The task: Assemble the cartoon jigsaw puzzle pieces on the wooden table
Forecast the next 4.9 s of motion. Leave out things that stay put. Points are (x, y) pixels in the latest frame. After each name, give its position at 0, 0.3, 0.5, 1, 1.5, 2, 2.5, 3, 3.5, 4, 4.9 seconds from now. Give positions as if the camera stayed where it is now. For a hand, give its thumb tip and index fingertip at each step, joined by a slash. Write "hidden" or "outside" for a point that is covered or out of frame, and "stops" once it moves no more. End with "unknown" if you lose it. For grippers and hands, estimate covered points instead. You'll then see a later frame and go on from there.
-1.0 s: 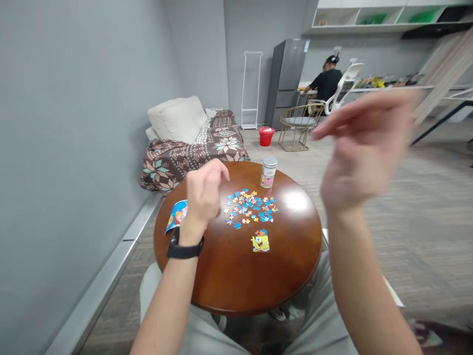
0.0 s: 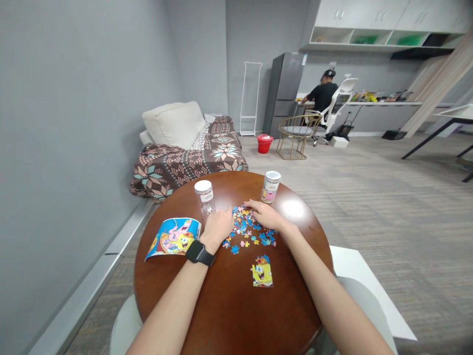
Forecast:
right hand: (254, 212)/(241, 207) (255, 210)/(244, 207) (254, 212)/(244, 209) (259, 208)/(249, 208) (264, 200)/(259, 207) (277, 197)/(276, 206) (261, 211)/(259, 215) (259, 223)/(256, 217) (260, 224)/(255, 218) (255, 210)/(255, 212) (256, 213)/(255, 207)

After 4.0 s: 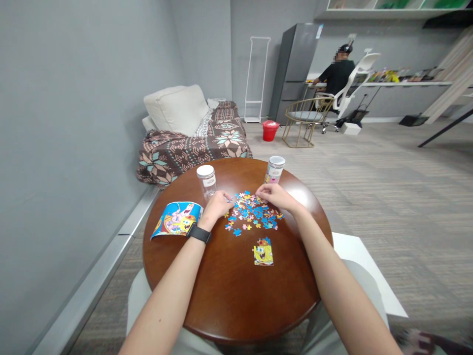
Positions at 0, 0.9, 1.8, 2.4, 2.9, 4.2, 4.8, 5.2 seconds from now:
orange patterned jigsaw piece: hidden hidden hidden hidden hidden (259, 196) (272, 198) (271, 200)
left hand: (234, 205)/(231, 202) (234, 204)/(234, 205) (247, 212)/(240, 210) (246, 215)/(243, 212) (237, 205)/(235, 208) stops
right hand: (258, 195)/(257, 197) (258, 198)/(257, 192) (254, 200)/(257, 198) (255, 202)/(253, 201) (259, 196)/(256, 198) (260, 196)/(257, 197) (271, 191)/(271, 196) (268, 194)/(269, 199)

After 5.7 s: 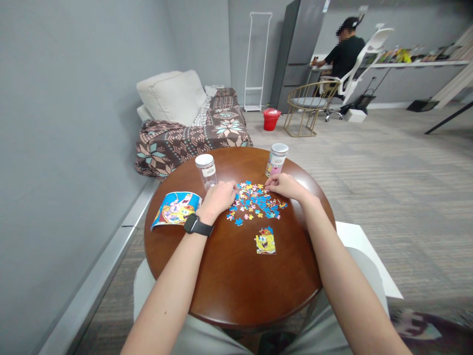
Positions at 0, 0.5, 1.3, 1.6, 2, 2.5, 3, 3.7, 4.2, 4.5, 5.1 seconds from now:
left hand: (234, 191)/(234, 192) (227, 191)/(226, 193) (225, 188)/(226, 190) (228, 189)/(228, 188) (231, 190)/(231, 188) (231, 190)/(232, 187) (231, 191)/(231, 187) (231, 191)/(230, 187) stops
right hand: (268, 189)/(266, 188) (271, 185)/(269, 187) (270, 185)/(269, 188) (269, 185)/(269, 187) (269, 185)/(269, 187) (268, 185)/(269, 187) (269, 185)/(269, 187) (263, 196)/(263, 194) (263, 201)/(263, 197) stops

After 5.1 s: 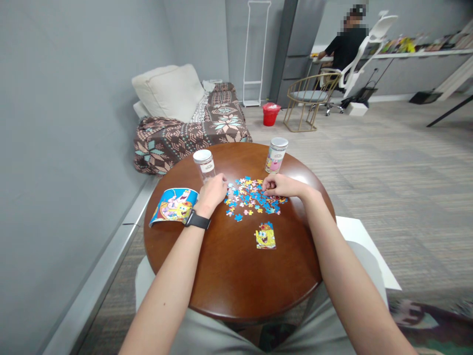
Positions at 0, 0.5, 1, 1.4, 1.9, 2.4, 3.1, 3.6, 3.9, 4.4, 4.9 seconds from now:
multicolored jigsaw piece: hidden hidden hidden hidden hidden (248, 190) (246, 188) (222, 193) (219, 199) stops
left hand: (226, 184)/(226, 182) (247, 197)/(243, 195) (245, 199)/(248, 196) (246, 195)/(253, 194) (247, 194)/(254, 191) (249, 194)/(249, 193) (247, 193)/(246, 194) (221, 193)/(220, 196) (217, 199)/(217, 199) (220, 201)/(218, 201) (219, 195)/(217, 196)
right hand: (264, 196)/(264, 193) (264, 196)/(263, 194) (268, 181)/(267, 184) stops

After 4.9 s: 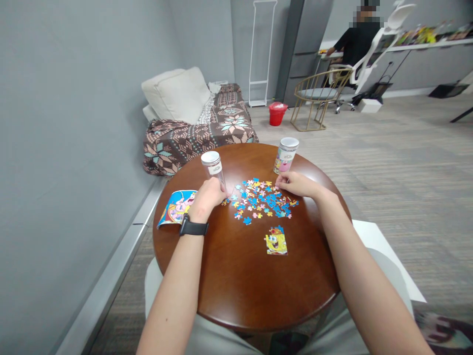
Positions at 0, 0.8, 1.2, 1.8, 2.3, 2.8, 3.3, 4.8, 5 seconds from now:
blue jigsaw piece: hidden (252, 195) (255, 199) (283, 180) (281, 179) hidden hidden hidden hidden
left hand: (227, 197)/(225, 198) (243, 196)/(246, 193) (243, 195)/(242, 195) (232, 193)/(231, 195) (235, 191)/(234, 189) (241, 192)/(237, 188) (236, 187)/(234, 187) (241, 191)/(244, 188) (244, 193)/(245, 193)
right hand: (277, 185)/(278, 188) (255, 204)/(252, 199) (256, 203)/(257, 199) (288, 179)/(284, 179) (282, 178)/(279, 179) (262, 186)/(255, 184) (269, 181)/(258, 177) (279, 177)/(266, 175) (283, 177)/(273, 178)

